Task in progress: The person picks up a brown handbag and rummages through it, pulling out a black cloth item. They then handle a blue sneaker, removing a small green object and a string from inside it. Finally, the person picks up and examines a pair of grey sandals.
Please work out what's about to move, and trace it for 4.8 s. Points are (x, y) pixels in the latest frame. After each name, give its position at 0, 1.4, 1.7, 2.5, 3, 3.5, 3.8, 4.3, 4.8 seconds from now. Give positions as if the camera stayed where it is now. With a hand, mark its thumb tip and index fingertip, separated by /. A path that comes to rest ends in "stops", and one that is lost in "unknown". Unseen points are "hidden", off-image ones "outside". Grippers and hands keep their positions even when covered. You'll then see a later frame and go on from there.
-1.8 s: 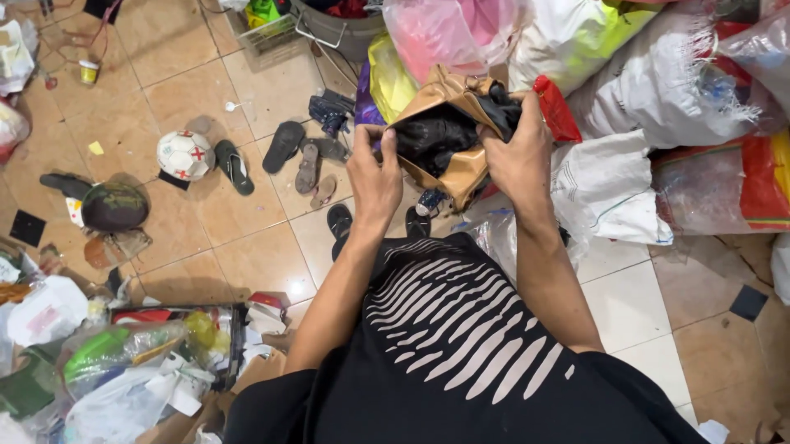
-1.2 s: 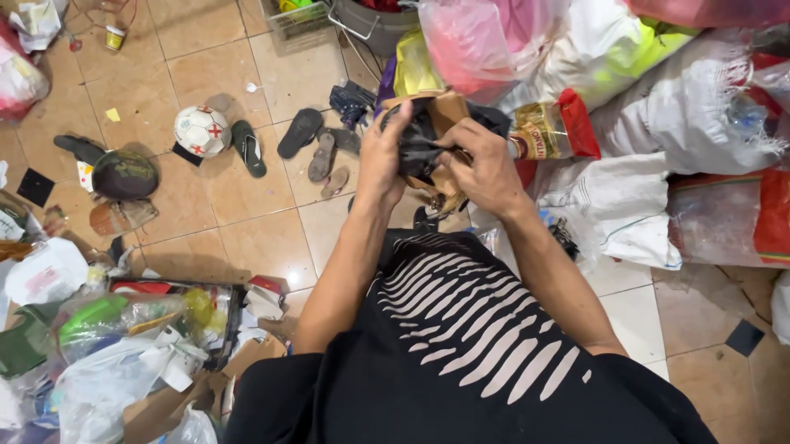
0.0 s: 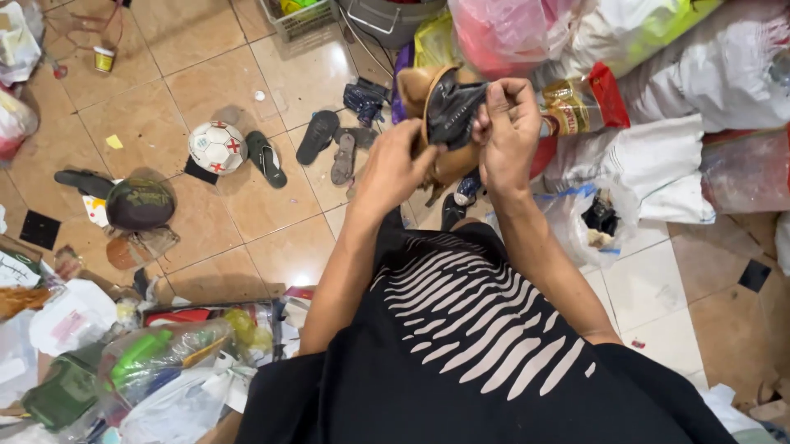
tan leather handbag: (442, 123) (419, 132) (463, 118) (544, 138) (448, 144) (395, 155) (338, 141) (406, 97) (448, 115)
left hand: (441, 148)/(431, 125) (378, 144)/(373, 126) (410, 155)/(397, 140) (505, 138)/(518, 101) (416, 140)/(434, 106) (362, 149)/(375, 100) (290, 130)/(313, 103) (380, 106)/(400, 89) (428, 100)/(484, 69)
right hand: (493, 87)/(493, 91) (457, 145)/(459, 121) (507, 125)/(513, 92) (612, 145)/(645, 110) (497, 131)/(510, 99) (380, 165)/(383, 164) (452, 111)/(476, 67) (458, 128)/(460, 97) (456, 203)/(484, 135)

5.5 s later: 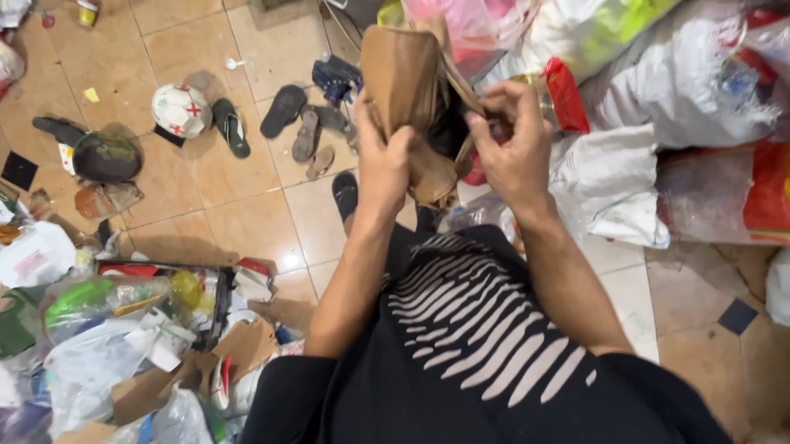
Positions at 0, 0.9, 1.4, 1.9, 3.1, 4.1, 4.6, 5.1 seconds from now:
tan leather handbag: (417, 105) (485, 139) (493, 119) (449, 123) (437, 211) (539, 236) (528, 227) (514, 217)
clear plastic bag with blue tape: (494, 220) (494, 220) (494, 220) (494, 220) (494, 220) (567, 210) (528, 213) (525, 222)
left hand: (416, 133)/(382, 80) (462, 113)/(461, 102) (452, 116)/(458, 105) (443, 96)/(439, 94) (448, 174)/(449, 177) (534, 231)/(524, 244) (521, 241)/(512, 254) (500, 243)/(490, 238)
right hand: (471, 113)/(492, 94) (510, 169)/(513, 131) (559, 147)/(532, 130) (507, 157)/(526, 150) (443, 222)/(499, 187) (545, 243)/(556, 234) (532, 230)/(538, 226) (541, 204)/(541, 206)

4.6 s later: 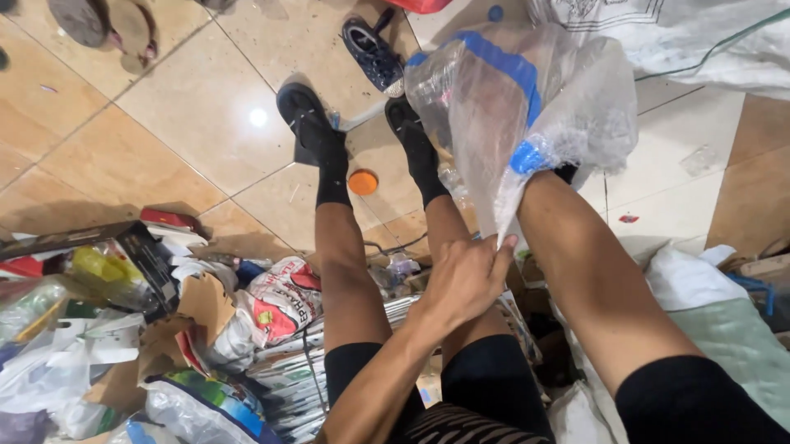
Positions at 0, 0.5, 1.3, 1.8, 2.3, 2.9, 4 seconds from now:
tan leather handbag: (526, 155) (494, 178) (494, 178) (494, 178) hidden hidden hidden
blue high-top sneaker: (373, 54) (373, 54) (311, 27) (190, 431) hidden hidden hidden
left hand: (516, 241)/(500, 258) (472, 233)/(452, 211) (290, 233)/(285, 218) (223, 340)/(240, 282) unknown
right hand: (534, 125)/(545, 106) (560, 162)/(559, 163) (332, 7)/(334, 19) (305, 419)/(307, 378) unknown

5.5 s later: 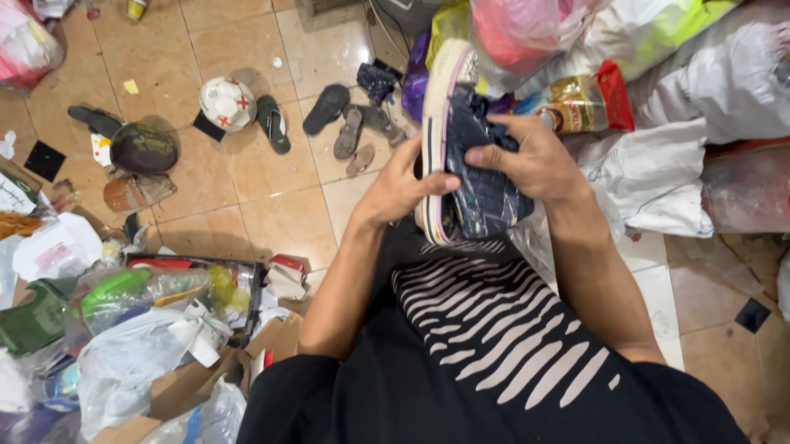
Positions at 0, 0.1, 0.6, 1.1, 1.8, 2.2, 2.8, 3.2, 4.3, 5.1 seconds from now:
blue high-top sneaker: (472, 154) (471, 147) (461, 144) (454, 134) (428, 103) (443, 123) (495, 106) (690, 85) (778, 282) (731, 233)
white rubber sneaker sole: (433, 146) (428, 139) (415, 148) (404, 145) (394, 122) (414, 138) (415, 160) (369, 164) (583, 224) hidden
small green circuit board with wires: hidden hidden (420, 201) (415, 194) hidden hidden (411, 195) (502, 222) (704, 281) (678, 267)
left hand: (455, 181)/(456, 129) (446, 176)/(451, 129) (423, 169)/(441, 136) (409, 155)/(433, 119) (415, 112)/(418, 104) (428, 131)/(436, 131) (405, 169)/(435, 169) (365, 177)/(397, 167) (586, 236)/(587, 231) (743, 189)/(769, 188)
right hand: (470, 158)/(462, 144) (464, 150)/(456, 142) (453, 143)/(446, 138) (435, 129)/(445, 135) (455, 160)/(540, 34) (453, 173)/(491, 86) (509, 138)/(522, 83) (754, 94)/(741, 96) outside (763, 283)/(735, 267)

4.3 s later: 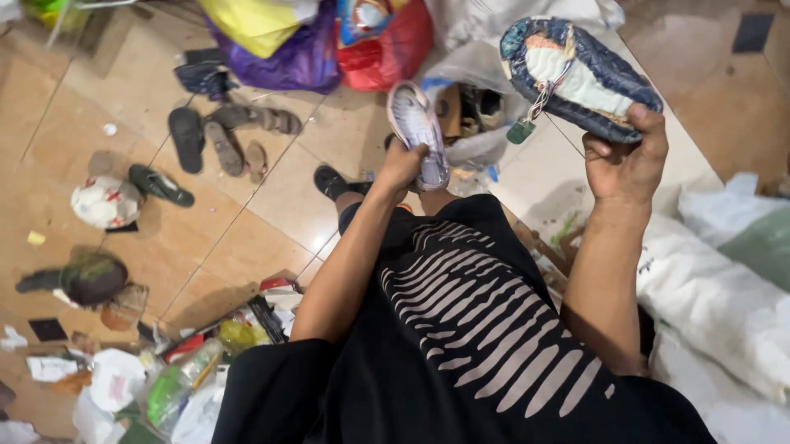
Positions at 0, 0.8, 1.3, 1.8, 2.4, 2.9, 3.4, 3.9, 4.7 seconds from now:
blue high-top sneaker: (580, 80) (476, 93) (243, 188) (120, 329) (109, 359) (108, 331) (154, 287) (112, 321) (101, 312)
small green circuit board with wires: (521, 130) (454, 168) (321, 208) (139, 293) (112, 313) (124, 293) (186, 279) (203, 303) (124, 297)
left hand: (426, 143)/(428, 134) (423, 61)/(466, 19) (189, 218)/(205, 151) (89, 371)/(86, 294) (77, 399)/(81, 317) (69, 365)/(94, 285) (81, 301)/(115, 265) (7, 333)/(39, 313) outside
right hand: (640, 107)/(635, 80) (545, 113)/(524, 106) (292, 191)/(303, 166) (148, 297)/(144, 280) (112, 319)/(123, 305) (120, 294)/(138, 287) (126, 268)/(144, 263) (168, 297)/(152, 284) (126, 296)/(128, 282)

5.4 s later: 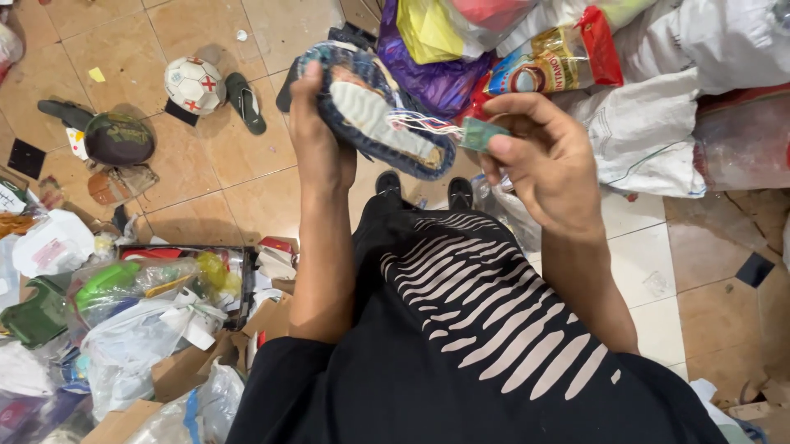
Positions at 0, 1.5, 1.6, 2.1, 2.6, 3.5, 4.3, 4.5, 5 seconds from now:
blue high-top sneaker: (373, 111) (456, 160) (447, 151) (393, 89) (450, 99) (462, 104) (441, 122) (435, 125) (412, 134)
small green circuit board with wires: (483, 134) (503, 94) (509, 92) (449, 113) (505, 89) hidden (446, 142) (443, 141) (431, 145)
left hand: (301, 68)/(336, 71) (464, 111)/(462, 105) (459, 130)/(449, 116) (456, 117)/(450, 91) (467, 136)/(424, 46) (425, 61)/(432, 81) (411, 81)/(421, 100) (398, 80)/(406, 101) (372, 83)/(380, 94)
right hand: (496, 139)/(489, 117) (543, 59)/(526, 84) (548, 55)/(525, 80) (460, 141)/(460, 76) (494, 95)/(483, 94) (454, 141)/(471, 157) (450, 144)/(460, 162) (449, 147)/(461, 165) (444, 153)/(457, 175)

